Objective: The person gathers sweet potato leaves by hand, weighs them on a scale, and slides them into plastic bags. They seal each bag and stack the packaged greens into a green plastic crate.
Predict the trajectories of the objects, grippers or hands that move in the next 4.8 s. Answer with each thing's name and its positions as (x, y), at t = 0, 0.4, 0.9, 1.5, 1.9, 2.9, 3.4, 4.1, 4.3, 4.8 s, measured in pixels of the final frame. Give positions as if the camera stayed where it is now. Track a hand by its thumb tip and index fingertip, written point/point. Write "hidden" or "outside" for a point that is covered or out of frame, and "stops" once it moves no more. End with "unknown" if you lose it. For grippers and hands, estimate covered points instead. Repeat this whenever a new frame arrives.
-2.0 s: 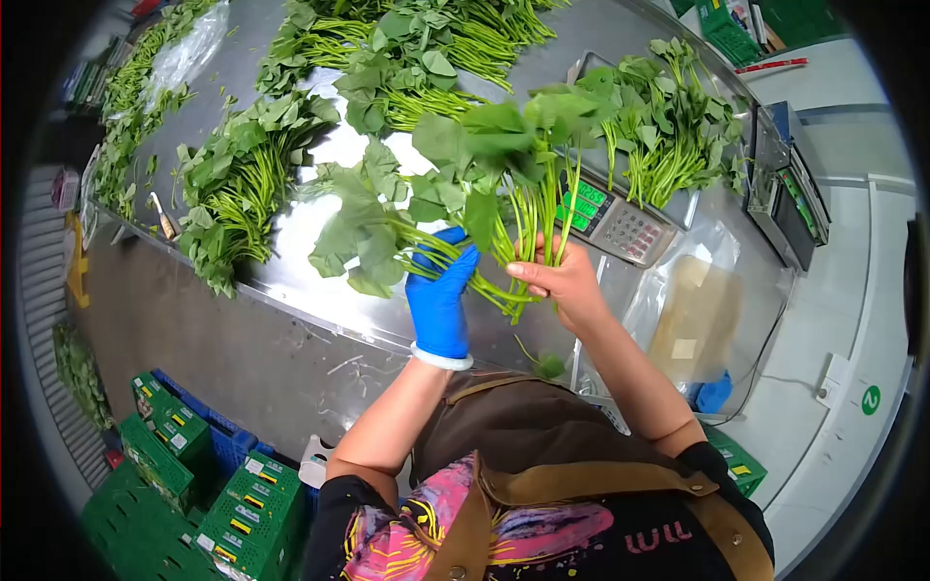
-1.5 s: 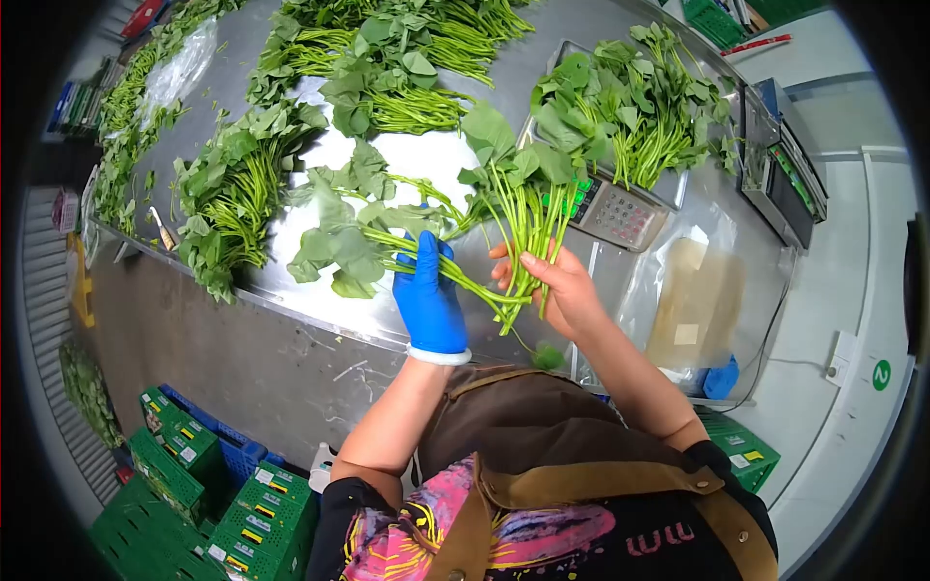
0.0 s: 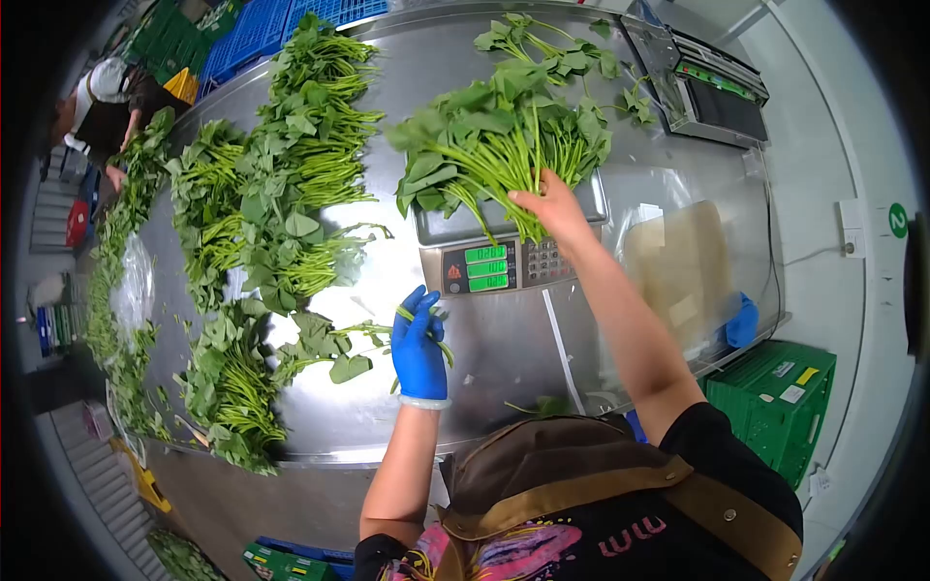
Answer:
tan wrapping sheet: (679, 272) (679, 272) (679, 272) (679, 272) (679, 272) (679, 272) (679, 272) (680, 279) (674, 278) (648, 283)
few sweet potato sprigs: (414, 322) (412, 327) (412, 338) (356, 393) (356, 384) (323, 418) (311, 347) stops
large-leafed sweet potato sprig: (331, 343) (331, 343) (331, 343) (335, 345) (348, 319) (391, 370) (689, 126) hidden hidden hidden
left hand: (423, 309)/(422, 289) (442, 315)/(457, 289) (412, 372)/(399, 364) (368, 402)/(359, 393) (387, 391)/(381, 373) (350, 401)/(347, 393) (401, 377)/(386, 362) (575, 314)/(569, 300) (546, 227)/(522, 232) (544, 199)/(532, 219)
right hand: (514, 191)/(524, 175) (474, 345)/(474, 317) (556, 181)/(558, 164) (396, 337)/(396, 331) (401, 342)/(399, 347) (441, 405)/(437, 400) (690, 203)/(686, 195) (722, 299)/(722, 288) (734, 286)/(746, 272) (726, 318)/(728, 310)

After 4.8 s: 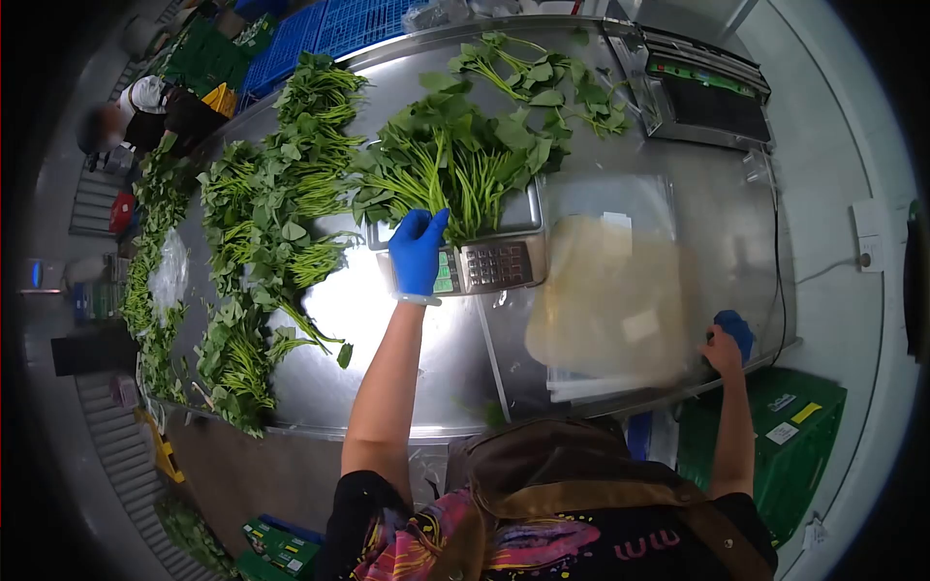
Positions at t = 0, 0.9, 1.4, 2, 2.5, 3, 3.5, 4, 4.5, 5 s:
bunch of sweet potato leaves: (453, 163) (453, 163) (453, 163) (534, 175) (633, 291) (625, 295) stops
tan wrapping sheet: (618, 298) (611, 317) (611, 317) (611, 317) (611, 317) (611, 317) (611, 317) (611, 317) (611, 317) (616, 327)
left hand: (444, 209)/(435, 228) (336, 292)/(337, 294) (374, 193)/(360, 201) (495, 202)/(506, 191) (583, 298)/(577, 276) (544, 303)/(540, 286) (558, 310)/(556, 302) (563, 314)/(564, 307) (558, 316)/(564, 306) (564, 304)/(568, 303)
right hand: (705, 340)/(709, 330) (455, 148)/(469, 153) (502, 181)/(518, 177) (540, 238)/(583, 217) (652, 343)/(670, 331) (707, 325)/(716, 314) (628, 225)/(625, 218) (631, 197)/(629, 193) (630, 377)/(629, 373) (689, 350)/(691, 335)

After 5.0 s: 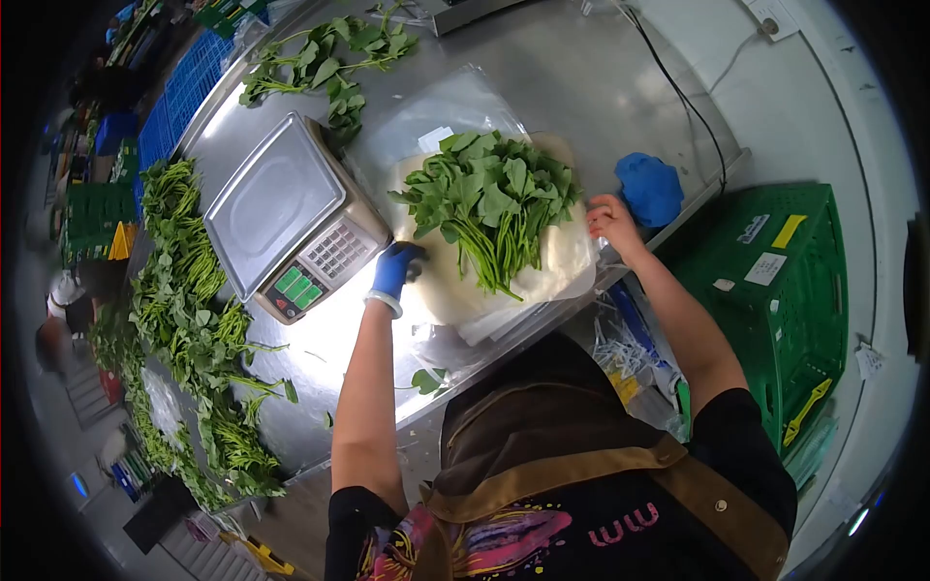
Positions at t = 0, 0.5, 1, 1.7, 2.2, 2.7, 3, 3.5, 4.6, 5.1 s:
bunch of sweet potato leaves: (487, 203) (482, 203) (499, 277) (484, 276) (530, 252) (627, 366) (604, 358) (574, 330) (479, 315) (422, 403)
tan wrapping sheet: (494, 240) (485, 238) (478, 278) (457, 280) (504, 251) (621, 361) (603, 354) (571, 317) (475, 339) (415, 511)
clear plastic bag: hidden hidden (471, 185) (471, 185) (471, 185) (479, 193) (484, 192) (504, 202) (472, 282) (474, 381)
left hand: (414, 249)/(421, 245) (426, 243)/(431, 237) (458, 305)/(455, 269) (479, 318)/(462, 270) (417, 321)/(416, 296) (521, 234)/(514, 201) (514, 254)/(516, 244) (601, 268)/(605, 260) (403, 352)/(422, 360) (300, 468)/(332, 477)
right hand: (596, 221)/(591, 204) (566, 235)/(565, 234) (486, 318)/(489, 311) (492, 321)/(484, 291) (534, 263)/(513, 211) (659, 372)/(637, 339) (633, 354)/(607, 332) (601, 281)/(582, 292) (545, 315)/(560, 317) (619, 410)/(609, 427)

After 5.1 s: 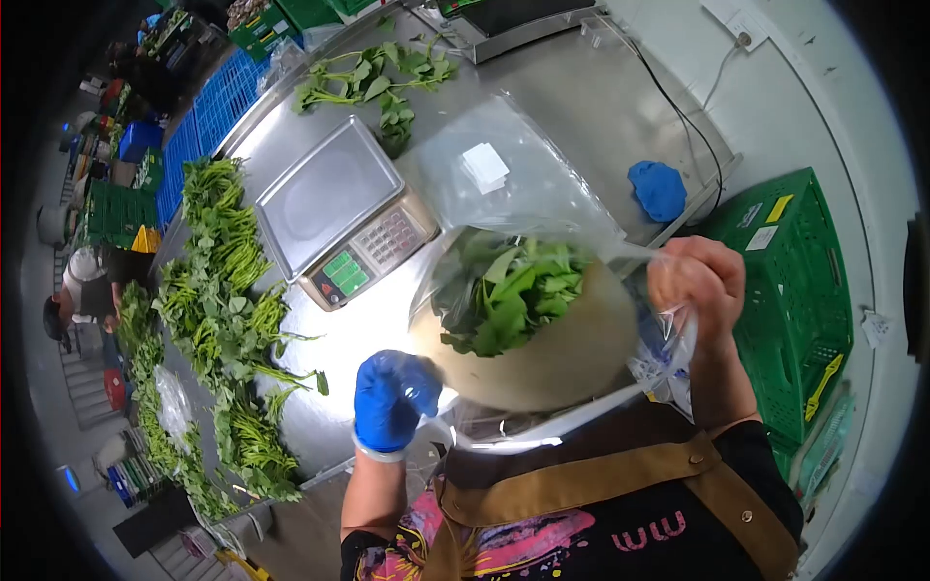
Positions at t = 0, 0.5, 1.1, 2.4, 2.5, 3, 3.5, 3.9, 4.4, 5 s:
bunch of sweet potato leaves: (509, 290) (478, 288) (477, 321) (521, 337) (529, 330) (534, 335) stops
tan wrapping sheet: (526, 341) (542, 259) (515, 59) (611, 115) stops
clear plastic bag: (530, 320) (476, 307) (491, 341) (554, 374) (556, 358) (563, 366) (562, 361) (561, 365) (561, 366) (562, 356)
left hand: (379, 367)/(407, 384) (465, 372)/(482, 373) (436, 392)/(456, 405) (538, 450)/(542, 447) (535, 452)/(541, 443) (537, 450)/(549, 442) (535, 450)/(542, 441) (534, 451)/(542, 436) (542, 452)/(549, 441) (521, 434)/(511, 416)
right hand: (664, 259)/(660, 285) (491, 359)/(503, 353) (606, 203)/(577, 170) (569, 358)/(565, 322) (609, 347)/(623, 306) (652, 381)/(656, 377) (561, 474)/(560, 468) (559, 460)/(559, 455) (566, 466)/(563, 461) (665, 362)/(655, 349)

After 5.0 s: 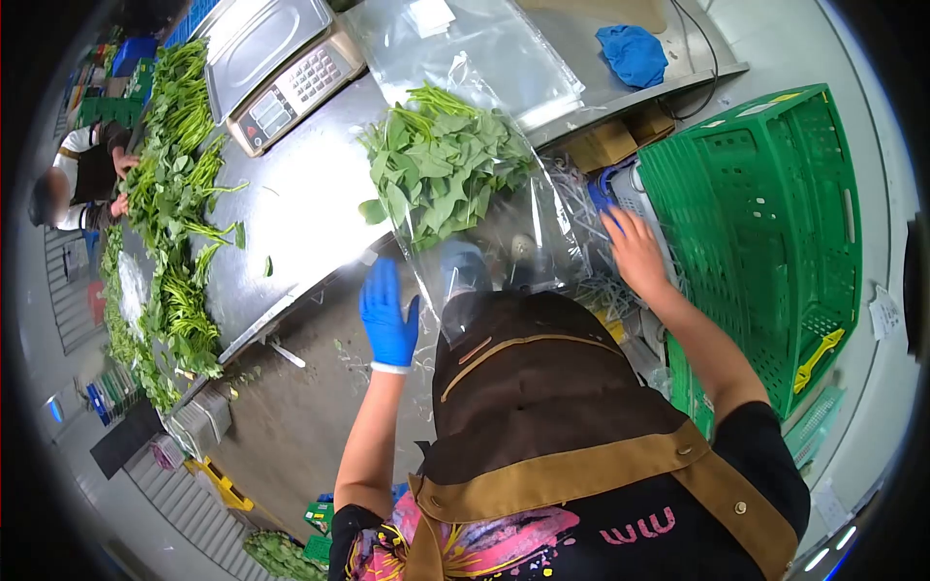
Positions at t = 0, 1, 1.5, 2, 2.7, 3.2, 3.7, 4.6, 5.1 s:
bunch of sweet potato leaves: (443, 163) (442, 164) (420, 166) (430, 114) (753, 96) (822, 175) (781, 175) hidden hidden
clear plastic bag: (472, 196) (443, 173) (422, 171) (429, 112) (753, 99) (818, 180) (780, 176) hidden hidden
few sweet potato sprigs: (211, 238) (211, 238) (211, 238) (211, 238) (211, 238) (211, 238) (211, 238) (201, 239) (184, 236)
left hand: (410, 292)/(394, 261) (376, 219)/(401, 238) (360, 228)/(349, 192) (346, 142)/(358, 125) (720, 90)/(687, 26) (621, 67)/(621, 66) (377, 194)/(393, 188) (207, 250)/(213, 252) (194, 238)/(196, 231)
right hand: (621, 243)/(607, 218) (452, 231)/(434, 194) (489, 180)/(485, 133) (487, 61)/(472, 46) (789, 169)/(780, 144) (845, 230)/(841, 218) (812, 174)/(821, 180) (230, 203)/(227, 192) (202, 236)/(201, 231)

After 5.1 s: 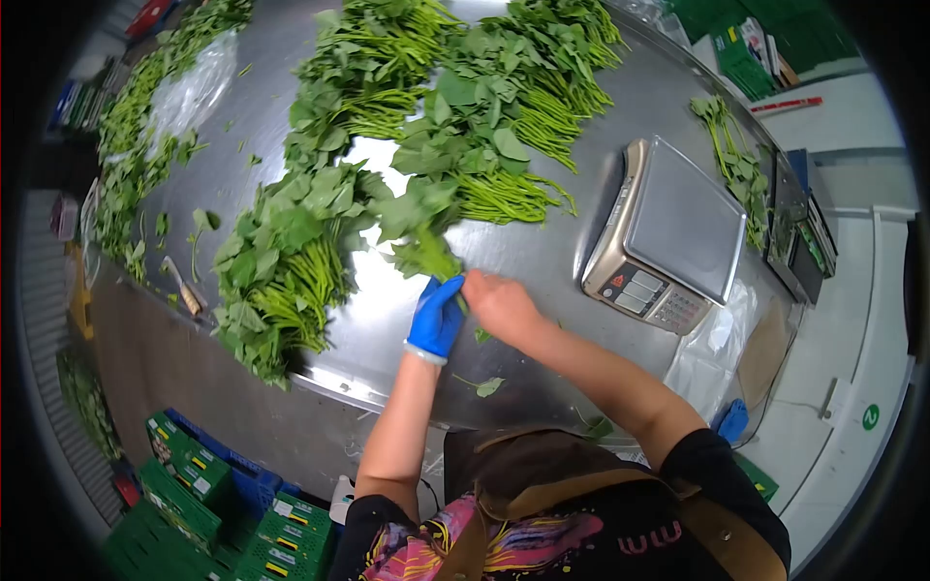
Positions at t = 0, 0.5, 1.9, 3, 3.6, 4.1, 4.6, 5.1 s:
bunch of sweet potato leaves: (480, 186) (458, 205) (433, 209) (695, 212) (680, 225) stops
large pile of sweet potato leaves: (541, 80) (541, 80) (541, 80) (541, 80) (522, 71) (518, 69) (496, 90) (483, 206)
left hand: (449, 276)/(454, 265) (479, 221)/(478, 211) (478, 280)/(472, 258) (572, 221)/(566, 207) (536, 115)/(507, 106) (540, 99)/(511, 94) (523, 128)/(496, 122) (459, 337)/(441, 321)
right hand: (474, 301)/(474, 288) (514, 212)/(518, 193) (506, 274)/(515, 268) (736, 240)/(738, 230) (598, 27)/(607, 1) (577, 46)/(586, 35) (548, 83)/(548, 71) (577, 174)/(585, 156)

